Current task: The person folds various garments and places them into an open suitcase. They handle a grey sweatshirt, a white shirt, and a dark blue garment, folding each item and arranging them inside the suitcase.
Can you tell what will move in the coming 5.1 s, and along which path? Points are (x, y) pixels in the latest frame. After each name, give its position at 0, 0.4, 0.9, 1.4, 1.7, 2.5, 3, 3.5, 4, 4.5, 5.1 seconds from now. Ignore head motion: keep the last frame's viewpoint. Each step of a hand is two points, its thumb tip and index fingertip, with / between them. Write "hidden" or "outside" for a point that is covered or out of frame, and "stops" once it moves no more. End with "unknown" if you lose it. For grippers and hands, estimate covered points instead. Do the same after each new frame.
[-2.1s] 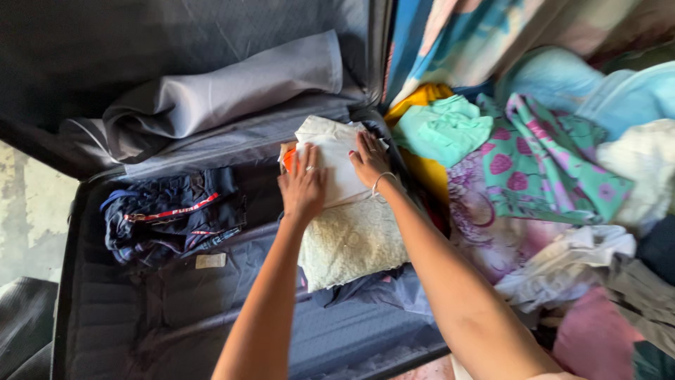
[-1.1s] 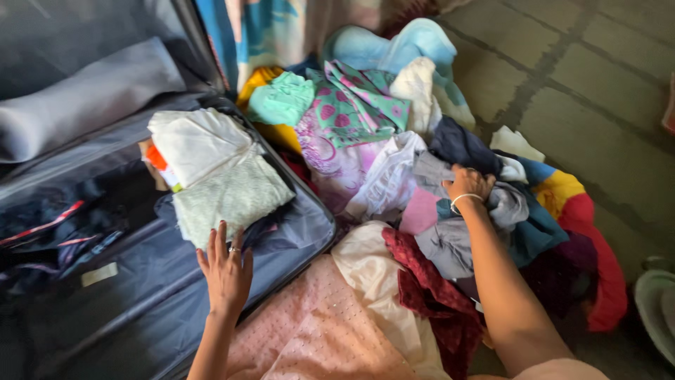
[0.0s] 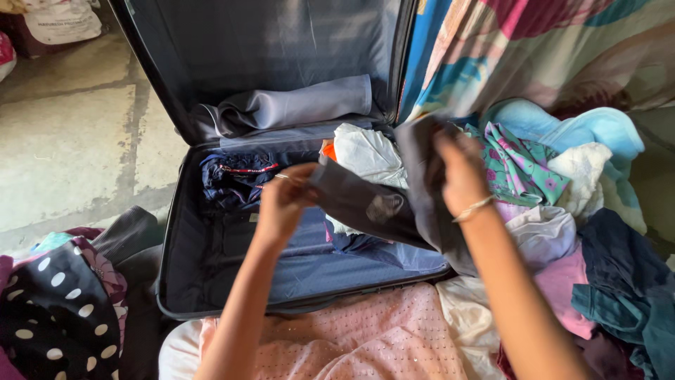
grey printed sweatpants: (385, 206) (374, 199) (341, 186) (331, 222) (346, 237) (332, 193) (346, 232) (334, 217) (331, 193) (337, 206) (356, 207)
left hand: (314, 194)/(317, 168) (185, 145)/(173, 124) (332, 202)/(321, 203) (268, 171)/(271, 165) (347, 249)/(350, 201) (283, 153)/(276, 154) (336, 213)/(332, 162) (317, 193)/(317, 160) (295, 154)/(314, 152) (273, 167)/(272, 145) (320, 167)/(308, 140)
right hand: (438, 134)/(433, 128) (536, 88)/(536, 80) (363, 167)/(373, 147) (345, 226)/(350, 214) (349, 206)/(344, 193) (390, 179)/(394, 166) (355, 200)/(354, 186) (370, 166)/(380, 154) (377, 131)/(382, 111) (404, 139)/(409, 135) (409, 165)/(409, 149)

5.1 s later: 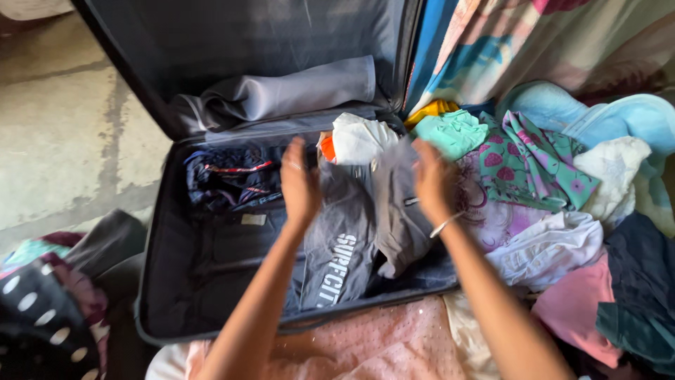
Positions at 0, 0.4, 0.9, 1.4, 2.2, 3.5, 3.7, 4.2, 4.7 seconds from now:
grey printed sweatpants: (356, 222) (369, 220) (371, 215) (373, 222) (357, 222) (285, 199) (296, 202) (309, 223) (316, 222)
left hand: (314, 171)/(300, 142) (348, 229)/(333, 200) (350, 215)/(330, 191) (331, 177)/(328, 183) (367, 154)/(345, 158) (155, 145)/(156, 158) (186, 187)/(184, 202) (217, 245)/(216, 246) (236, 249)/(222, 242)
right hand: (416, 165)/(416, 148) (395, 207)/(411, 184) (399, 197)/(410, 176) (398, 177)/(416, 166) (367, 179)/(366, 160) (406, 188)/(400, 185) (400, 163)/(392, 155) (393, 187)/(416, 168) (395, 187)/(411, 181)

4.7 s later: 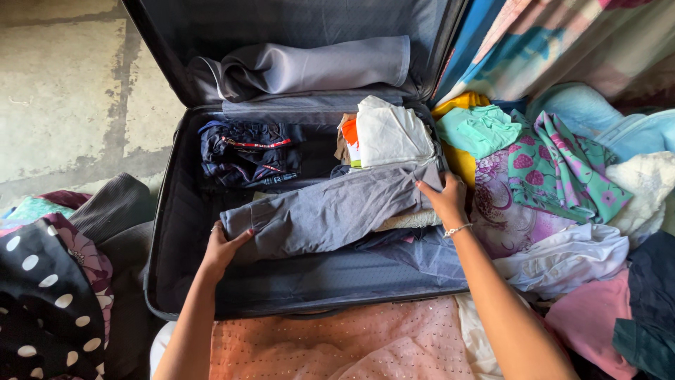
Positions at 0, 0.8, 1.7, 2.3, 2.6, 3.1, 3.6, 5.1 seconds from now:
grey printed sweatpants: (332, 211) (346, 207) (360, 207) (377, 199) (395, 179) (405, 196) (394, 200) (384, 227)
left hand: (249, 231)/(234, 222) (336, 236)/(325, 205) (276, 224)/(268, 223) (328, 199)/(318, 196) (413, 224)/(399, 184) (366, 207)/(330, 182) (351, 190)/(344, 193) (366, 210)/(368, 205)
right hand: (417, 183)/(433, 178) (358, 219)/(358, 193) (330, 253)/(331, 217) (313, 245)/(346, 194) (410, 191)/(402, 193) (444, 194)/(459, 183) (384, 202)/(394, 174) (417, 216)/(413, 212)

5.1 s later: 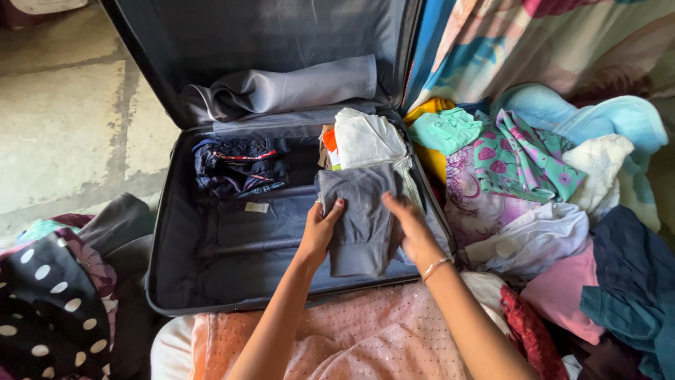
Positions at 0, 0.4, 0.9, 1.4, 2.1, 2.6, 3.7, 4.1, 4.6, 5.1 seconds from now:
grey printed sweatpants: (359, 216) (352, 225) (348, 226) (346, 226) (351, 224) (351, 228) (344, 240) (318, 235) (256, 220) (235, 226)
left hand: (340, 201)/(343, 198) (336, 214)/(333, 202) (337, 239)/(337, 218) (334, 235)/(305, 192) (328, 241)/(330, 204) (326, 244)/(326, 223) (324, 237)/(340, 235) (302, 239)/(315, 238) (250, 230)/(254, 224) (235, 230)/(236, 225)
right hand: (386, 204)/(384, 202) (385, 200)/(387, 191) (366, 231)/(370, 192) (364, 239)/(372, 199) (358, 242)/(363, 199) (372, 237)/(363, 215) (345, 217)/(357, 186) (328, 248)/(343, 209) (277, 239)/(287, 201) (233, 224)/(255, 180)

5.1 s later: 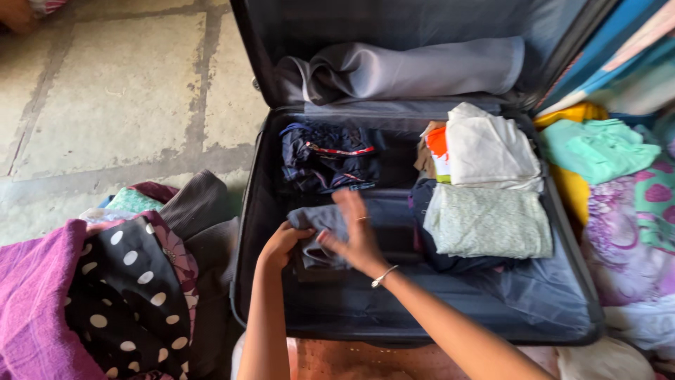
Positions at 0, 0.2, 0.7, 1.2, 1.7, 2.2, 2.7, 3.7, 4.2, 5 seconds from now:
grey printed sweatpants: (319, 232) (321, 223) (315, 219) (314, 229) (326, 223) (318, 224) (324, 226) (318, 227) stops
small white garment: (649, 322) (649, 322) (649, 322) (649, 322) (649, 322) (649, 322) (649, 322) (649, 322) (649, 322) outside
left hand: (311, 229)/(311, 223) (311, 215)/(305, 208) (304, 224)/(294, 211) (281, 213)/(277, 209) (293, 221)/(280, 210) (304, 230)/(302, 204) (311, 239)/(310, 208) (365, 248)/(358, 241) (454, 269)/(455, 260) (449, 273)/(451, 268)
right hand: (322, 236)/(349, 187) (330, 226)/(346, 208) (324, 214)/(331, 197) (317, 223)/(326, 208) (345, 223)/(341, 202) (324, 243)/(314, 220) (338, 237)/(328, 218) (384, 282)/(388, 274) (603, 294)/(629, 274) outside

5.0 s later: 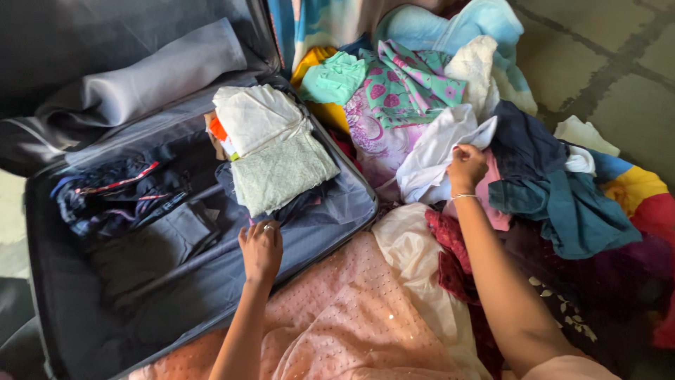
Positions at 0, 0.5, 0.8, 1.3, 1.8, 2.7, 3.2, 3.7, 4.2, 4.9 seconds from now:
small white garment: (443, 148) (432, 145) (378, 167) (281, 220) (283, 229) (263, 215) (242, 254) (237, 251) (262, 228) (244, 227)
left hand: (277, 229)/(277, 224) (275, 228)/(277, 226) (296, 225)/(277, 202) (285, 216)/(279, 197) (261, 204)/(253, 186) (190, 178)/(187, 183) (242, 221)/(245, 190) (227, 174)/(225, 154) (243, 196)/(212, 139) (207, 165)/(175, 144)
right hand: (456, 149)/(458, 147) (440, 142)/(441, 143) (409, 108)/(407, 103) (327, 168)/(325, 160) (295, 195)/(294, 196) (320, 188)/(320, 170) (293, 196)/(292, 183) (270, 227)/(254, 175) (283, 186)/(272, 156) (261, 174)/(259, 159)

